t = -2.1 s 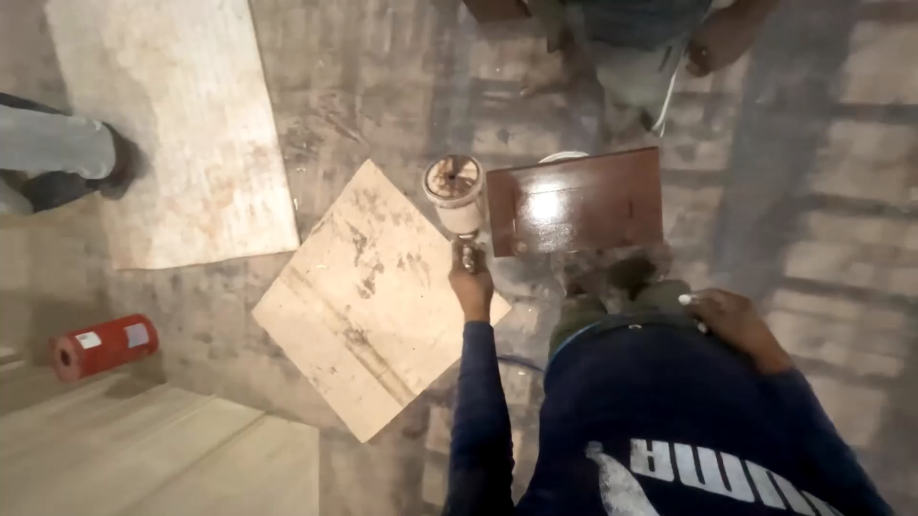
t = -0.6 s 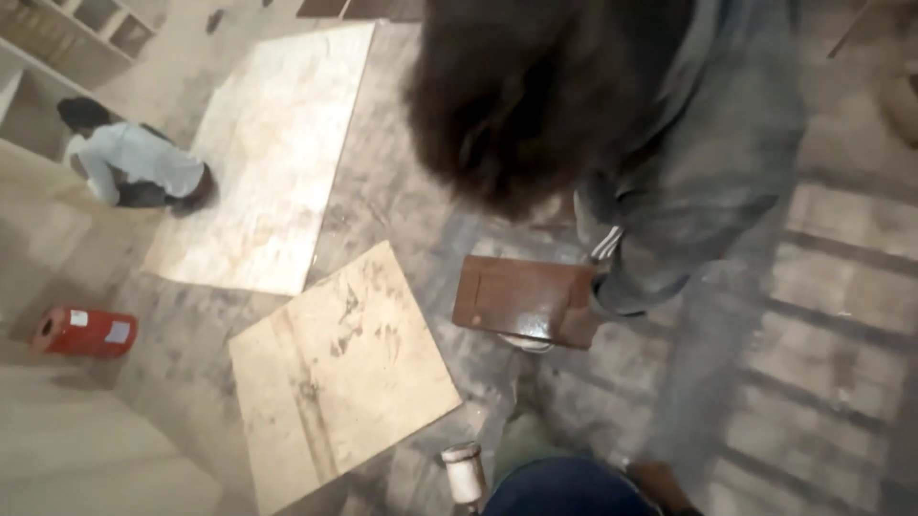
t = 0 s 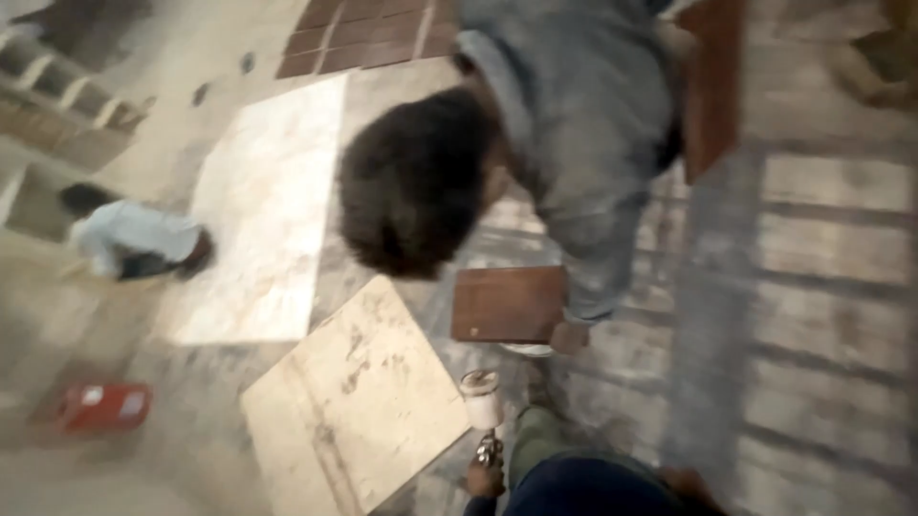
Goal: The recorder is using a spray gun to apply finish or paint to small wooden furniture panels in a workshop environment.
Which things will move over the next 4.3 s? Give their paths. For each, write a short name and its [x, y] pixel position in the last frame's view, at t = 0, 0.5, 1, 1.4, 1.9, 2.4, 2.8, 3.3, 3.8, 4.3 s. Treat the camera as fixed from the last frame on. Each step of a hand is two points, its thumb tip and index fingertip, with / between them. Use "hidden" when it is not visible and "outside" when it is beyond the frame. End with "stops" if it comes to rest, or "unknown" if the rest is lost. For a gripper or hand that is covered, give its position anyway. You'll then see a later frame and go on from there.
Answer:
spray gun with paint cup: [483, 410] [461, 409] [438, 408] [537, 376] [440, 356] [530, 293] [542, 341] [533, 285] [465, 291] [500, 306]
blue air hose: hidden [562, 398] [557, 446] [554, 477] [529, 461] [562, 416] [565, 413] [556, 418] [548, 416] [554, 412]
right hand: [644, 495]/[634, 471] [628, 364]/[574, 367] [602, 475]/[595, 450] [618, 467]/[618, 450] [596, 434]/[589, 423] [641, 395]/[636, 385] [650, 404]/[648, 392] [641, 409]/[639, 396] [645, 406]/[645, 398] [639, 403]/[638, 394]

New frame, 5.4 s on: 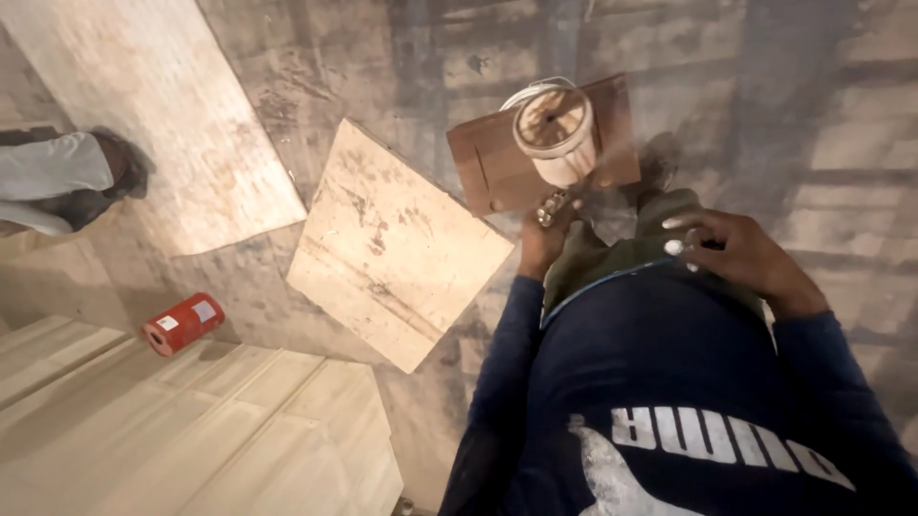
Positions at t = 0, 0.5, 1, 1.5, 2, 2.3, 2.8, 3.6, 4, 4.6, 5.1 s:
spray gun with paint cup: [559, 155] [433, 203] [519, 183] [509, 203] [458, 224] [512, 214] [469, 226] [538, 226] [407, 304] [508, 272] [479, 254]
blue air hose: [595, 284] [594, 283] [597, 280] [593, 282] [597, 283] [595, 286] [596, 285] [596, 293] [584, 316] [581, 269] [585, 248]
left hand: [568, 210]/[563, 202] [464, 236]/[447, 226] [536, 232]/[531, 223] [529, 245]/[523, 237] [488, 256]/[477, 244] [529, 253]/[521, 241] [495, 262]/[482, 252] [538, 264]/[535, 255] [441, 316]/[425, 314] [535, 296]/[523, 290] [511, 278]/[496, 270]
right hand: [678, 257]/[670, 226] [682, 248]/[677, 221] [683, 247]/[676, 222] [683, 249]/[678, 220] [686, 250]/[677, 223] [683, 253]/[673, 226] [681, 248]/[675, 227] [685, 253]/[678, 230] [660, 261]/[646, 239] [652, 228]/[651, 235] [654, 205]/[650, 207]

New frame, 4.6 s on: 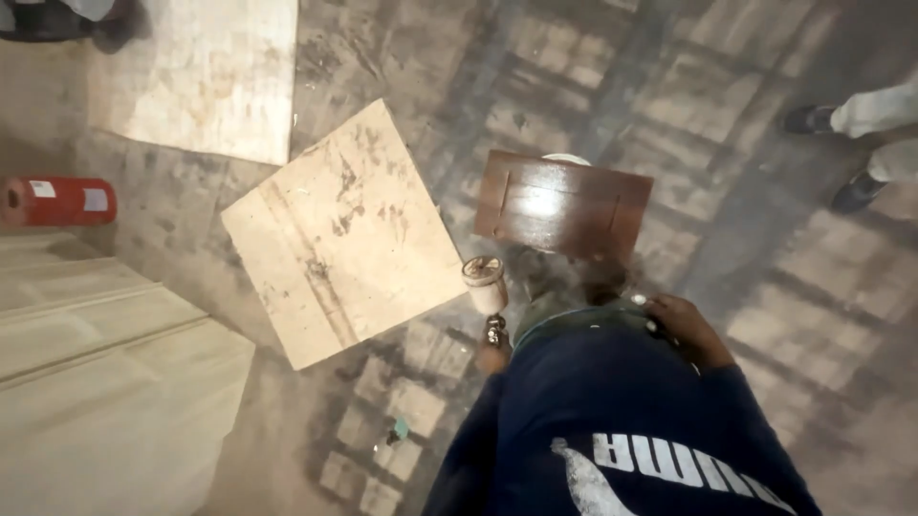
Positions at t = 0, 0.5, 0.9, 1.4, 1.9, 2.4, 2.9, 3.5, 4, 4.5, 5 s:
spray gun with paint cup: [488, 294] [473, 264] [480, 281] [466, 272] [470, 269] [469, 276] [475, 279] [477, 277] [477, 276] [476, 244] [564, 191]
blue air hose: [567, 314] [564, 302] [556, 293] hidden hidden hidden hidden hidden hidden hidden [511, 317]
left hand: [504, 326]/[494, 317] [492, 299]/[480, 286] [496, 312]/[488, 303] [485, 306]/[472, 295] [487, 302]/[476, 293] [485, 308]/[482, 302] [491, 311]/[482, 299] [490, 310]/[482, 300] [492, 307]/[485, 301] [495, 279]/[485, 266] [555, 238]/[552, 233]
right hand: [646, 302]/[640, 309] [641, 289]/[634, 291] [634, 285]/[622, 274] [619, 281]/[610, 271] [623, 275]/[614, 267] [622, 275]/[614, 266] [624, 287]/[619, 284] [643, 299]/[639, 293] [632, 299]/[631, 280] [638, 299]/[635, 296] [647, 309]/[641, 305]

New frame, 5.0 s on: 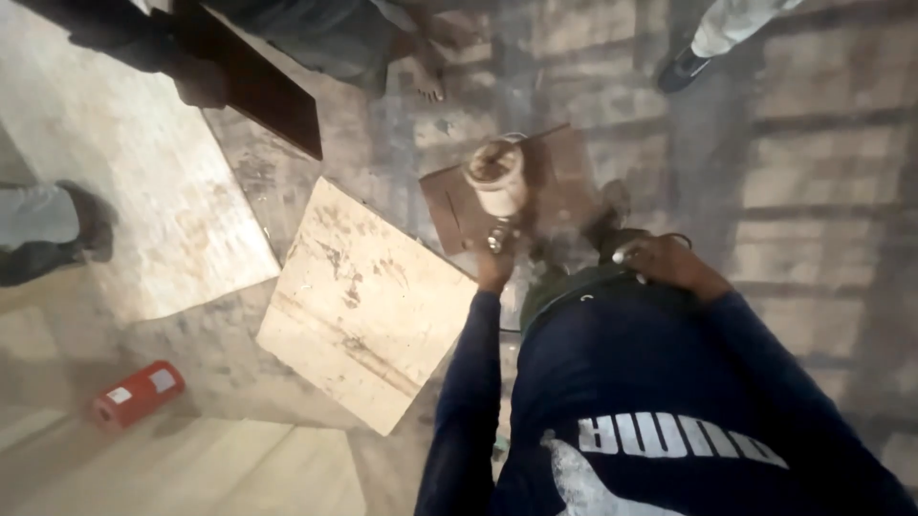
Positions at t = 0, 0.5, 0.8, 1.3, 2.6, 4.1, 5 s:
spray gun with paint cup: [498, 192] [408, 237] [466, 179] [439, 183] [415, 230] [427, 257] [430, 270]
blue air hose: [509, 331] [493, 358] [500, 318] [546, 319] [549, 314] stops
left hand: [513, 237]/[508, 234] [440, 267]/[429, 255] [482, 227]/[472, 216] [466, 227]/[456, 220] [445, 263]/[432, 253] [453, 286]/[439, 279] [459, 294]/[442, 288]
right hand: [627, 261]/[623, 258] [616, 282]/[612, 273] [604, 296]/[598, 273] [603, 289]/[599, 267] [600, 283]/[596, 260] [602, 283]/[595, 262] [602, 288]/[598, 267]

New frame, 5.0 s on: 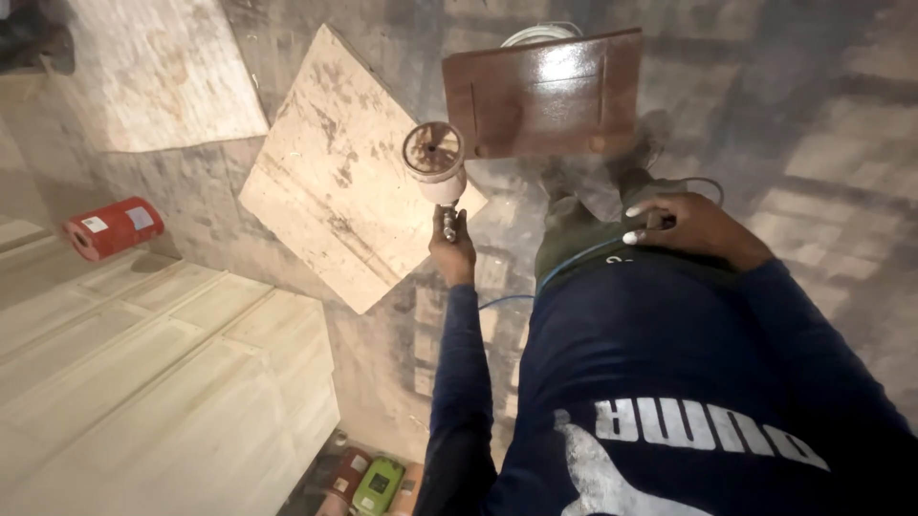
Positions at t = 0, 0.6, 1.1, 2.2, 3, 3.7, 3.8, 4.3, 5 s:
spray gun with paint cup: [440, 178] [511, 174] [493, 189] [456, 247] [471, 223] [485, 219] [484, 216] [471, 218] [464, 129]
blue air hose: [571, 259] [567, 258] [566, 262] [562, 228] [552, 224] [559, 224] [558, 225] [560, 224] [561, 218]
left hand: [468, 212]/[451, 201] [522, 218]/[512, 205] [507, 230]/[498, 222] [490, 273]/[492, 271] [500, 254]/[488, 243] [509, 253]/[497, 244] [508, 252]/[496, 245] [501, 251]/[485, 240] [492, 176]/[485, 168]
right hand: [633, 244]/[633, 216] [631, 245]/[629, 216] [627, 246]/[625, 218] [638, 216]/[645, 201] [633, 209]/[636, 194] [636, 210]/[637, 195] [638, 210]/[637, 194] [642, 210]/[644, 196] [649, 211]/[659, 188]

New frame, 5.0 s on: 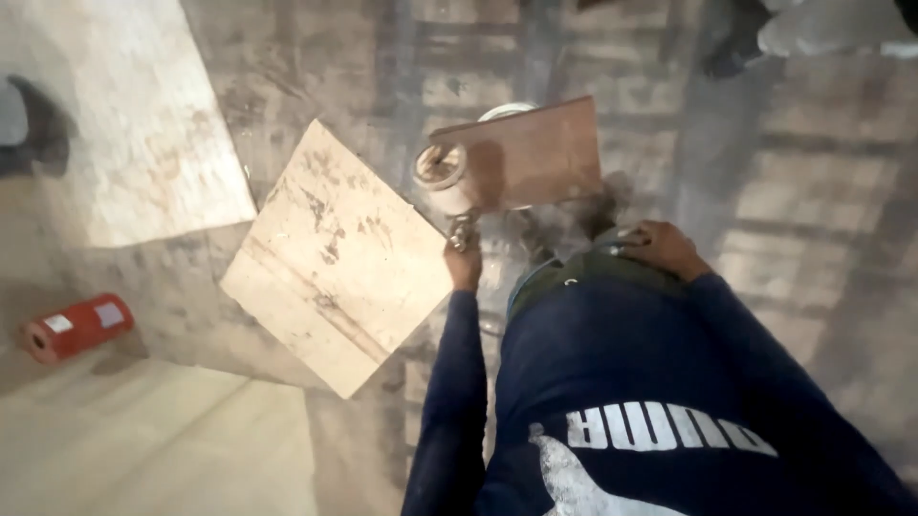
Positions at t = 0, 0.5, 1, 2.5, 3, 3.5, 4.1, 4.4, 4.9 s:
spray gun with paint cup: [450, 192] [447, 204] [487, 141] [444, 173] [492, 184] [405, 210] [499, 196] [402, 229] [515, 205]
left hand: [477, 232]/[470, 225] [462, 239]/[455, 229] [500, 198]/[493, 188] [466, 219]/[461, 212] [504, 231]/[501, 224] [435, 242]/[426, 231] [510, 239]/[506, 235] [434, 256]/[417, 247] [522, 249]/[515, 239]

